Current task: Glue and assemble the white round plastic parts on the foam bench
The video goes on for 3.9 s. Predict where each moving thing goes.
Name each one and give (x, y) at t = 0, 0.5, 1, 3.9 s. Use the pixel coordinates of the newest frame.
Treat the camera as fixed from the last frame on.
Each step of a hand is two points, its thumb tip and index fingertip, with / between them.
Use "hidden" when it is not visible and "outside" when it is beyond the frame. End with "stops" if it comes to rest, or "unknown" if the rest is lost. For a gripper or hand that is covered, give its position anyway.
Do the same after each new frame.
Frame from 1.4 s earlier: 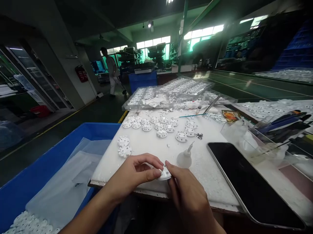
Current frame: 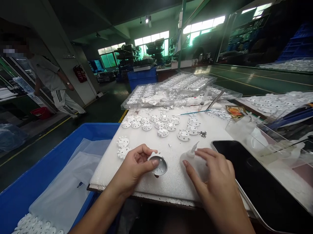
white round plastic part: (158, 165) (159, 158) (162, 160) (158, 162)
translucent glue bottle: (189, 161) (211, 155) (199, 164) (203, 160)
left hand: (160, 161)/(152, 156) (162, 153)/(158, 154) (165, 155)/(160, 156) (162, 156)/(155, 158)
right hand: (186, 163)/(194, 153) (198, 147)/(207, 138) (191, 158)/(205, 151) (244, 182)/(244, 176)

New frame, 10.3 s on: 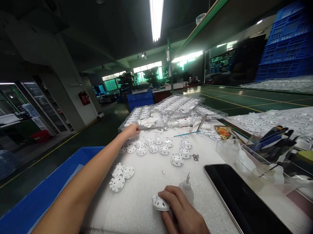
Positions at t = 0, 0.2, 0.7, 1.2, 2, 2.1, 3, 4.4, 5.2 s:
white round plastic part: (160, 203) (160, 202) (160, 201) (163, 203) (166, 205) (167, 205) (166, 202) (166, 188) (160, 177)
translucent glue bottle: (186, 190) (186, 190) (186, 190) (186, 190) (186, 190) (186, 190) (186, 190) (200, 182) (204, 199)
left hand: (143, 130)/(142, 129) (146, 129)/(144, 128) (147, 125)/(146, 126) (150, 162)/(150, 163) (164, 204)/(158, 200) (164, 204)/(157, 201) (155, 204)/(160, 204) (165, 187)/(163, 181) (159, 175)/(155, 173)

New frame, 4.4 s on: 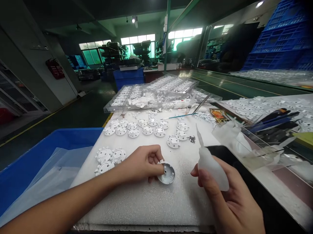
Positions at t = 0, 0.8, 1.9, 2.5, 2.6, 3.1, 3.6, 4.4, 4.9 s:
white round plastic part: (166, 174) (159, 162) (165, 171) (161, 166) (160, 164) (161, 166) (161, 167) (162, 174) (160, 177)
translucent glue bottle: (212, 169) (225, 192) (181, 159) (221, 176) (233, 189) (200, 176) (200, 177) (188, 169) (188, 169)
left hand: (165, 172)/(163, 166) (157, 160)/(153, 158) (161, 177)/(161, 172) (161, 163)/(156, 159) (159, 161)/(156, 158) (160, 163)/(156, 159) (161, 163)/(157, 160) (158, 171)/(155, 167) (160, 174)/(157, 169)
right hand: (199, 172)/(198, 160) (206, 171)/(226, 176) (175, 173)/(166, 163) (206, 169)/(222, 159) (210, 174)/(225, 168) (195, 166)/(207, 163) (195, 167)/(209, 164) unknown

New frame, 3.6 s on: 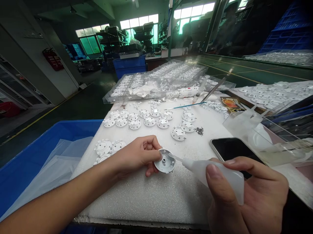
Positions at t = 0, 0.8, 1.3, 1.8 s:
white round plastic part: (165, 161) (167, 169) (164, 173) (160, 164)
translucent glue bottle: (215, 177) (197, 165) stops
left hand: (164, 157)/(160, 154) (162, 166)/(158, 161) (164, 170)/(160, 164) (159, 163)/(154, 156)

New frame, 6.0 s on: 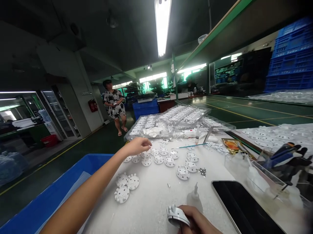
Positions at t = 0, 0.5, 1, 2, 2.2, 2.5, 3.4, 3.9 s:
white round plastic part: hidden hidden (176, 216) (178, 216) (178, 218) (179, 218) (182, 220) (183, 222)
left hand: (153, 147)/(152, 147) (162, 141)/(161, 139) (163, 142)/(161, 141) (173, 207)/(177, 207) (175, 207)/(178, 211) (178, 212)/(181, 210) (185, 209)/(186, 208) (185, 220)/(183, 215)

